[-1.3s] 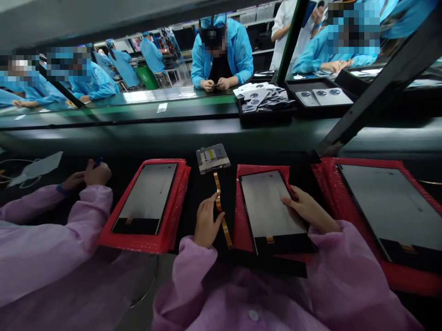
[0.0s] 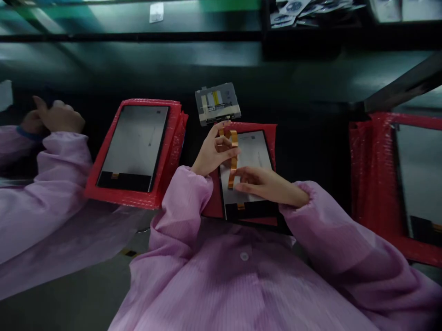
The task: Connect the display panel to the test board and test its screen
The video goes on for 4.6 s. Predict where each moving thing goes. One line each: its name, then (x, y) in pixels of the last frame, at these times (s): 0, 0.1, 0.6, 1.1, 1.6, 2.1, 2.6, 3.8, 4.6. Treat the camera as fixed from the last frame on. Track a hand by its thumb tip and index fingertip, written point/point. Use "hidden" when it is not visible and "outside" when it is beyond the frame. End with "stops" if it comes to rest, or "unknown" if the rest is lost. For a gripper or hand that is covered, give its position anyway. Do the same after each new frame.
orange flex ribbon cable: (233, 150) (236, 148) (245, 147) (240, 156) (232, 159) (230, 161) (227, 163) (234, 165) (234, 165)
left hand: (242, 152)/(232, 124) (245, 152)/(234, 124) (237, 215)/(239, 204) (236, 222)/(240, 213) (237, 225)/(241, 214) (237, 223)/(239, 213) (238, 227)/(240, 215) (214, 212)/(216, 197) (202, 120)/(203, 107)
right hand: (236, 183)/(232, 177) (231, 184)/(229, 184) (242, 188)/(237, 186) (242, 196)/(241, 196) (239, 202)/(241, 205) (241, 202)/(242, 206) (243, 203)/(242, 209) (269, 170)/(263, 165) (266, 169)/(263, 163)

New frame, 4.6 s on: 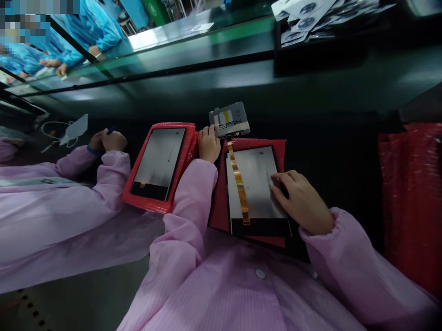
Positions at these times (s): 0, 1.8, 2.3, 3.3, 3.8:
display panel with silver back: (257, 190) (205, 192) (208, 192) (209, 196) (209, 191)
left hand: (214, 137)/(215, 126) (179, 202)/(188, 180) unknown
right hand: (273, 186)/(271, 178) (193, 233)/(191, 212) (185, 259)/(184, 215) (199, 256)/(192, 219) (200, 255)/(191, 220)

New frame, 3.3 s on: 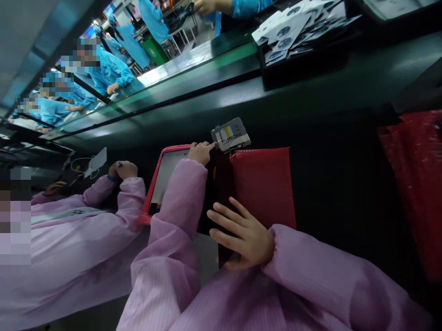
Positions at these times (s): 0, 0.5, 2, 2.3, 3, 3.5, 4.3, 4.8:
display panel with silver back: (221, 210) (221, 204) (223, 203) (222, 207) (228, 198) (231, 192) (260, 173) (260, 175)
left hand: (207, 150)/(217, 144) (209, 149)/(217, 144) (214, 188)/(212, 171) (210, 186)/(212, 174) unknown
right hand: (220, 270)/(209, 233) (220, 270)/(207, 235) (220, 276)/(210, 225) (233, 251)/(236, 203) (239, 228)/(244, 195) (253, 236)/(254, 189) (261, 176)/(252, 169) (276, 186)/(279, 153)

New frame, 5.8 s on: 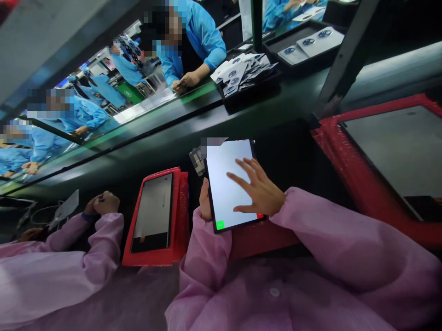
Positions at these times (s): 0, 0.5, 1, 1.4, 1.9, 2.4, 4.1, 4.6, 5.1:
display panel with silver back: (233, 184) (232, 183) (233, 184) (233, 185) (232, 186) (235, 186) (237, 208) (237, 211) (233, 212)
left hand: (206, 177)/(228, 170) (206, 177)/(229, 170) (206, 178)/(230, 171) (207, 177)/(227, 169) (207, 174)/(227, 168) (209, 174)/(230, 171) (228, 182)/(227, 173) (220, 188)/(221, 180) (216, 189)/(221, 185)
right hand: (234, 203)/(232, 164) (246, 173)/(258, 141) (240, 184)/(237, 169) (226, 207)/(229, 163) (245, 172)/(252, 146) (233, 185)/(231, 169) (256, 176)/(245, 162) (234, 223)/(226, 178) (246, 184)/(238, 178)

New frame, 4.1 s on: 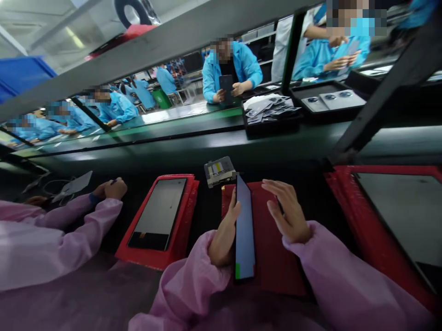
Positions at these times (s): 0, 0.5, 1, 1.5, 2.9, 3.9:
display panel with silver back: (244, 228) (243, 231) (239, 231) (241, 232) (259, 229) (246, 230)
left hand: (243, 201)/(241, 192) (233, 204)/(232, 197) (228, 204)/(232, 202) (231, 205)/(235, 202) (209, 180)/(209, 175) (209, 182)/(210, 175)
right hand: (270, 202)/(262, 186) (239, 242)/(238, 197) (255, 208)/(249, 200) (258, 208)/(259, 190) (259, 242)/(243, 208) (255, 238)/(240, 206)

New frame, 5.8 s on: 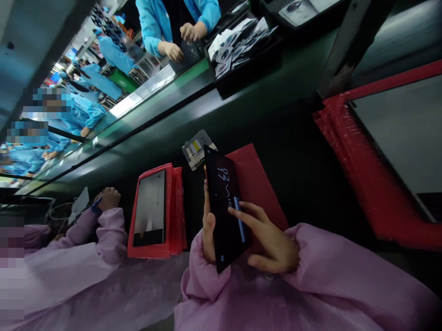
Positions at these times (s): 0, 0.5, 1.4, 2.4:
display panel with silver back: (228, 212) (230, 216) (218, 215) (226, 208)
right hand: (252, 263)/(240, 212) (219, 229)/(202, 198) (225, 223)/(203, 197) (222, 214)/(234, 167)

